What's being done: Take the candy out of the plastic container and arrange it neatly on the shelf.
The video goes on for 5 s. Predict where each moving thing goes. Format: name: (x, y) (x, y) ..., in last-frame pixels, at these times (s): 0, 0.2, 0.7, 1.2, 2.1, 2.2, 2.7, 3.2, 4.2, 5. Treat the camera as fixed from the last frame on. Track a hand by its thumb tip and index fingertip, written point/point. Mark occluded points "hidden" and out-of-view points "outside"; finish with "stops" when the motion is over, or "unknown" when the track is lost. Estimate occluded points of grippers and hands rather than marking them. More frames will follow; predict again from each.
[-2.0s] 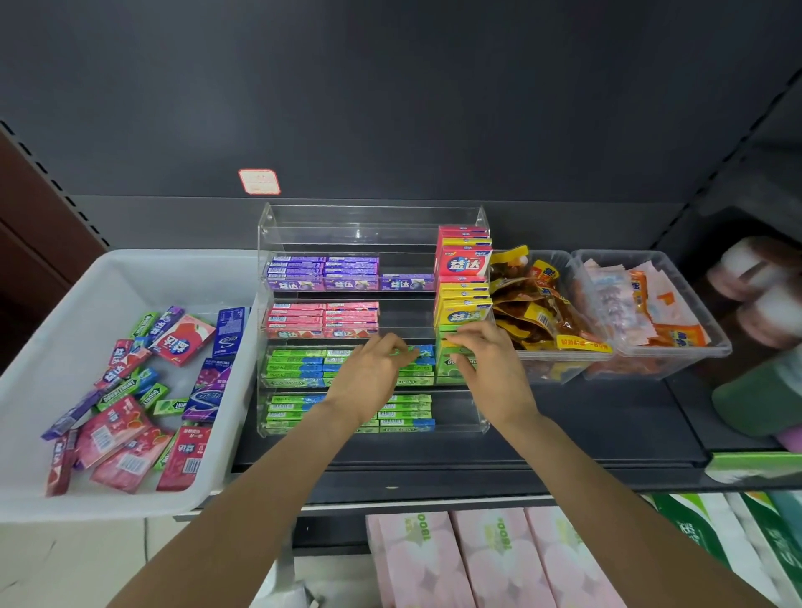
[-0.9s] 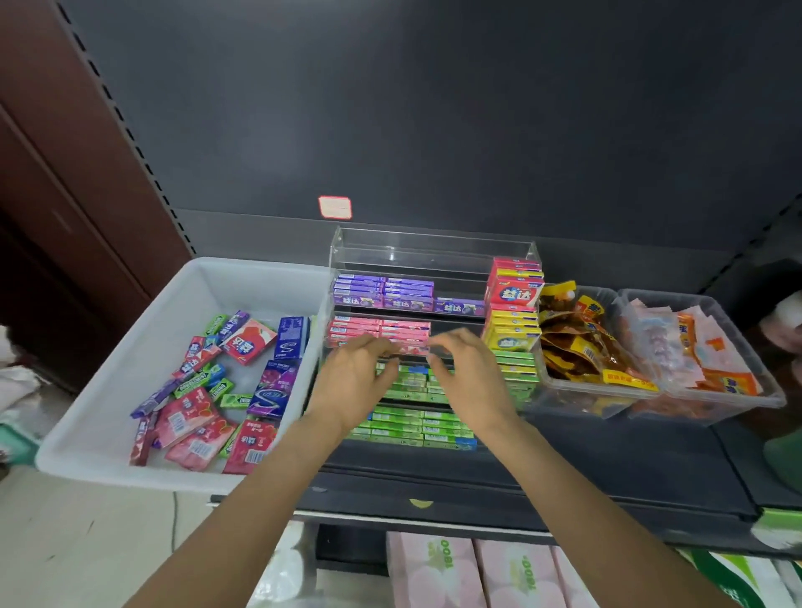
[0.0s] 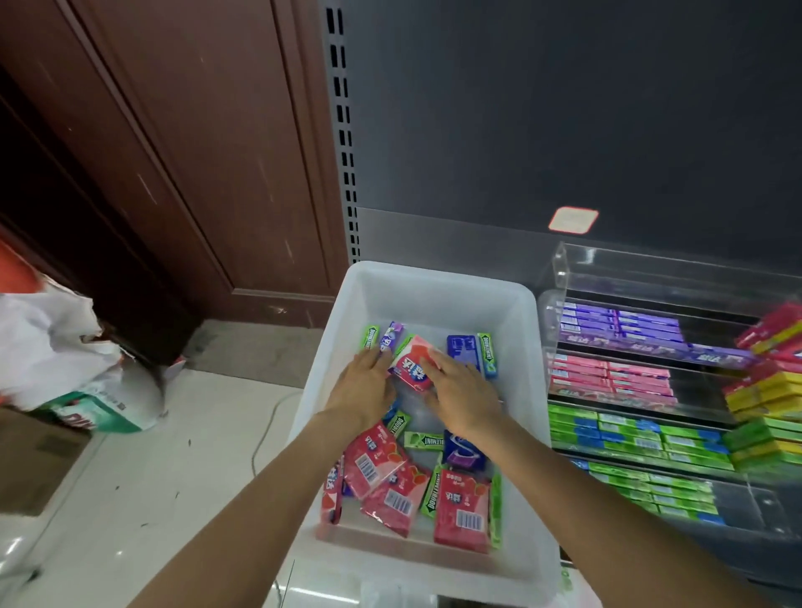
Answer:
green Doublemint gum stick pack: (486, 355) (486, 355) (486, 355) (486, 355) (487, 336) (475, 336) (455, 342) (453, 351) (632, 293) (589, 283)
green Doublemint gum stick pack: hidden hidden hidden (410, 345) (411, 336) (413, 338) (405, 339) (405, 347) (575, 272) (553, 251)
red and white Extra gum box: (415, 364) (417, 363) (422, 365) (423, 366) (406, 378) stops
left hand: (392, 378)/(385, 342) (393, 364)/(391, 347) (413, 358)/(401, 353) (421, 357)/(407, 345) (411, 334)/(407, 325) (413, 335)/(408, 327) (408, 334)/(401, 328) (407, 340)/(402, 332) (564, 288)/(575, 269) (546, 255)/(559, 238)
right hand: (419, 387)/(422, 353) (423, 366)/(436, 360) (423, 380)/(434, 337) (424, 382)/(435, 336) (449, 354)/(469, 330) (450, 353)/(466, 330) (445, 349)/(460, 341) (446, 357)/(456, 359) (648, 292)/(642, 271) (597, 271)/(581, 269)

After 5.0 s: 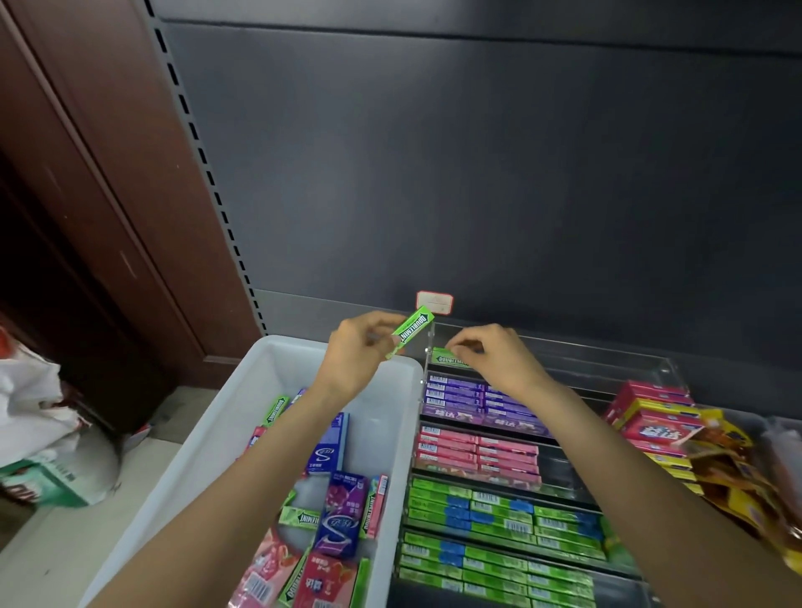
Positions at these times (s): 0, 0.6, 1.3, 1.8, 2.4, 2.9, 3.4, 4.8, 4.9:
green Doublemint gum stick pack: (410, 330) (436, 339) (492, 321) (448, 350) (444, 348) (459, 349) stops
green and blue Doublemint gum stick pack: hidden hidden (302, 415) (302, 415) (302, 415) (302, 415) (300, 415) (328, 375) (326, 364)
green Doublemint gum stick pack: (276, 410) (276, 410) (276, 410) (276, 410) (276, 410) (276, 410) (275, 409) (300, 381) (297, 372)
left hand: (397, 334)/(409, 318) (420, 338)/(430, 326) (421, 328)/(422, 316) (425, 341)/(433, 331) (417, 341)/(422, 332) (271, 409)/(279, 397) (280, 440)/(280, 406) (288, 387)/(293, 370) (289, 375)/(292, 359)
right hand: (451, 348)/(443, 345) (450, 337)/(442, 317) (493, 312)/(488, 300) (449, 342)/(442, 335) (448, 337)/(441, 326) (332, 396)/(323, 385) (297, 418)/(302, 393) (347, 365)/(344, 359) (346, 359)/(335, 350)

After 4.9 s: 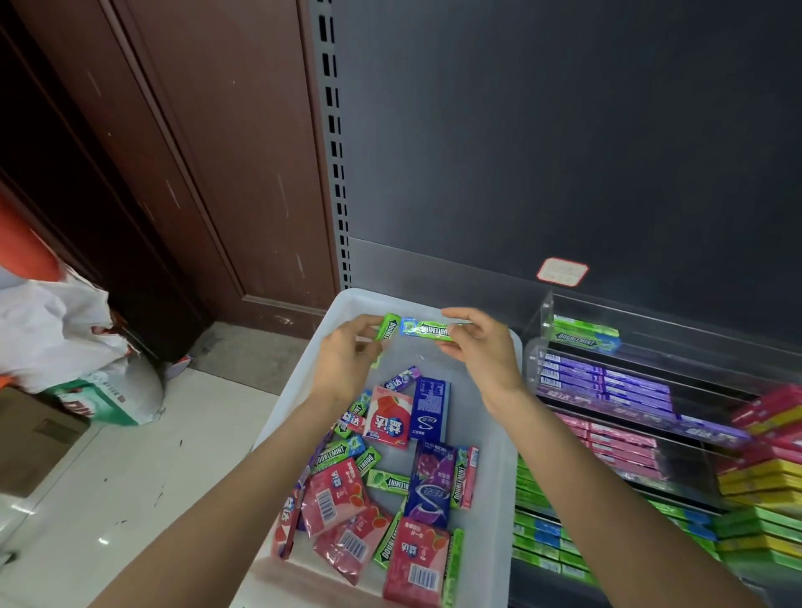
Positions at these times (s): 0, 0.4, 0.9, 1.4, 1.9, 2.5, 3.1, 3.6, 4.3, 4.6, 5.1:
green and blue Doublemint gum stick pack: (427, 328) (520, 295) (663, 309) (617, 315) (584, 317) (623, 311) (609, 314) (570, 321) (574, 321) (588, 321) (588, 321)
green Doublemint gum stick pack: (385, 332) (459, 301) (570, 306) (553, 307) (533, 307) (562, 305) (561, 305) (540, 300) (559, 300) (563, 297) (614, 305)
left hand: (384, 337)/(386, 319) (470, 299)/(469, 281) (593, 306)/(590, 289) (577, 307)/(570, 290) (552, 308)/(551, 292) (575, 309)/(570, 295) (576, 308)/(571, 296) (559, 303)/(558, 293) (580, 305)/(579, 293) (589, 294)/(581, 283) (580, 322)/(575, 295)
right hand: (451, 325)/(440, 315) (535, 304)/(539, 291) (673, 310)/(676, 301) (631, 319)/(623, 303) (599, 315)/(588, 302) (640, 311)/(628, 297) (626, 310)/(614, 297) (591, 317)/(571, 306) (599, 313)/(582, 296) (611, 309)/(595, 292) (656, 322)/(648, 305)

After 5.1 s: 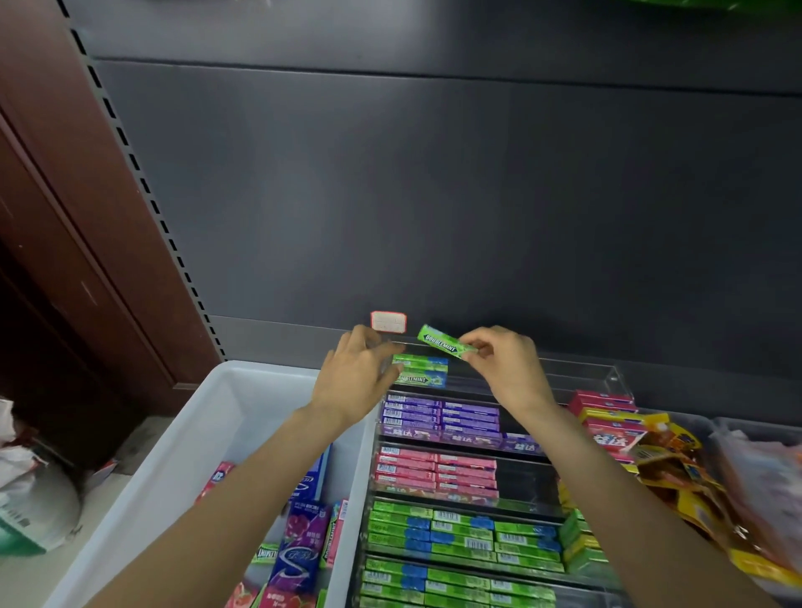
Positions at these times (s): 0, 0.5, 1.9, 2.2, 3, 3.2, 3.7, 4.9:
green Doublemint gum stick pack: (445, 342) (425, 351) (432, 349) stops
green Doublemint gum stick pack: hidden hidden (237, 531) (240, 532) (221, 475) (244, 430) (395, 368) (457, 347)
green Doublemint gum stick pack: (266, 553) (266, 553) (266, 553) (266, 553) (278, 461) (294, 414) (488, 359) (473, 384)
left hand: (400, 361)/(401, 338) (399, 370)/(405, 349) (228, 531)/(242, 506) (242, 522)/(246, 495) (221, 454)/(218, 446) (240, 406)/(237, 397) (400, 344)/(404, 336) (448, 330)/(443, 324)
right hand: (462, 352)/(457, 338) (446, 357)/(440, 334) (259, 542)/(270, 479) (259, 543)/(271, 502) (263, 464)/(281, 463) (286, 424)/(300, 416) (496, 359)/(491, 350) (462, 362)/(457, 349)

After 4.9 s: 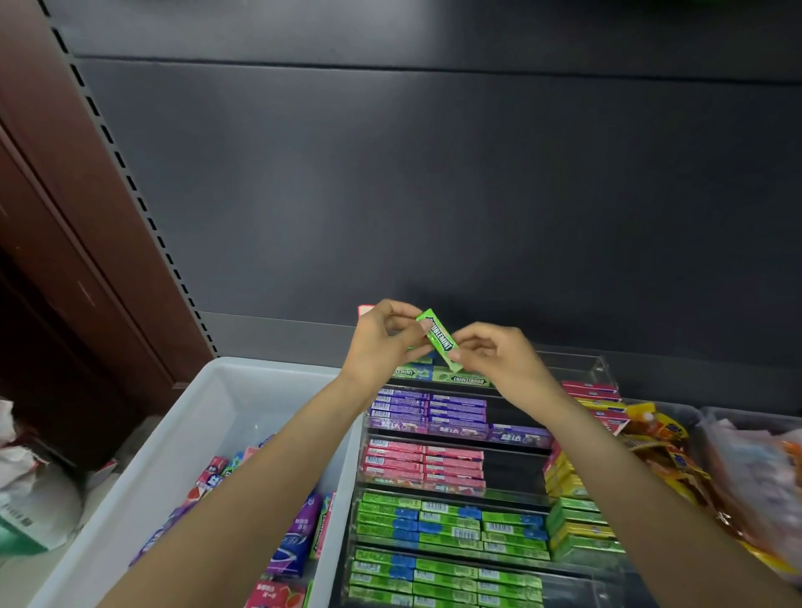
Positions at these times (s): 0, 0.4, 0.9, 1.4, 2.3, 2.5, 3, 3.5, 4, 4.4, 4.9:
green Doublemint gum stick pack: (440, 340) (470, 363) (450, 364) (454, 364) (461, 364) stops
pink Extra gum stick pack: hidden hidden hidden hidden (225, 490) (229, 489) (133, 452) (96, 474) (190, 420) (356, 417) (441, 429)
pink Extra gum stick pack: (211, 474) (211, 474) (211, 474) (211, 474) (211, 474) (211, 474) (211, 474) (195, 481) (270, 435) (443, 442) (503, 467)
red and white Extra gum box: hidden hidden hidden hidden (254, 470) (266, 464) (272, 464) stops
left hand: (430, 323)/(425, 316) (417, 367)/(425, 346) (421, 366)/(425, 345) (346, 370)/(352, 358) (206, 494)/(217, 455) (217, 496)/(222, 462) (130, 455)/(136, 439) (97, 481)/(108, 462) (187, 431)/(191, 417) (344, 423)/(350, 407) (421, 432)/(427, 412)
right hand: (445, 354)/(441, 342) (486, 362)/(477, 347) (458, 363)/(458, 360) (408, 359)/(402, 349) (245, 499)/(245, 451) (253, 490)/(255, 444) (211, 479)/(220, 443) (183, 490)/(190, 460) (261, 439)/(261, 430) (434, 445)/(431, 417) (511, 472)/(497, 456)

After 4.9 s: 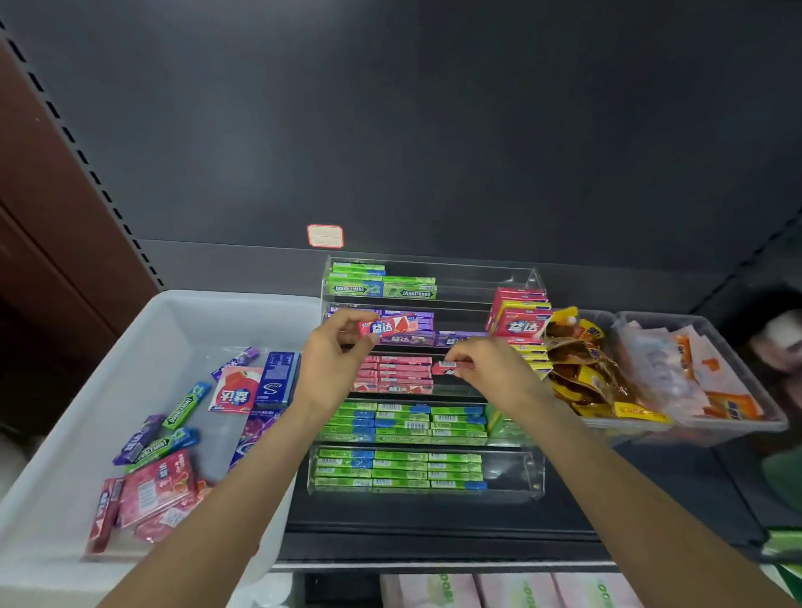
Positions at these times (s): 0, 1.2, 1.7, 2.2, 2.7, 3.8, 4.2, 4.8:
pink Extra gum stick pack: (390, 326) (412, 344) (459, 363) (466, 373) (468, 378) (456, 377) stops
pink Extra gum stick pack: (449, 367) (462, 387) stops
left hand: (373, 333)/(377, 315) (395, 349)/(405, 333) (440, 360)/(450, 351) (441, 373)/(455, 366) (463, 385)/(464, 363) (281, 372)/(290, 360) (155, 443)/(166, 417) (185, 458)/(195, 408)
right hand: (454, 367)/(443, 356) (470, 359)/(459, 347) (512, 373)/(502, 341) (514, 367)/(501, 340) (515, 368)/(501, 339) (340, 362)/(333, 344) (207, 423)/(219, 382) (224, 454)/(216, 403)

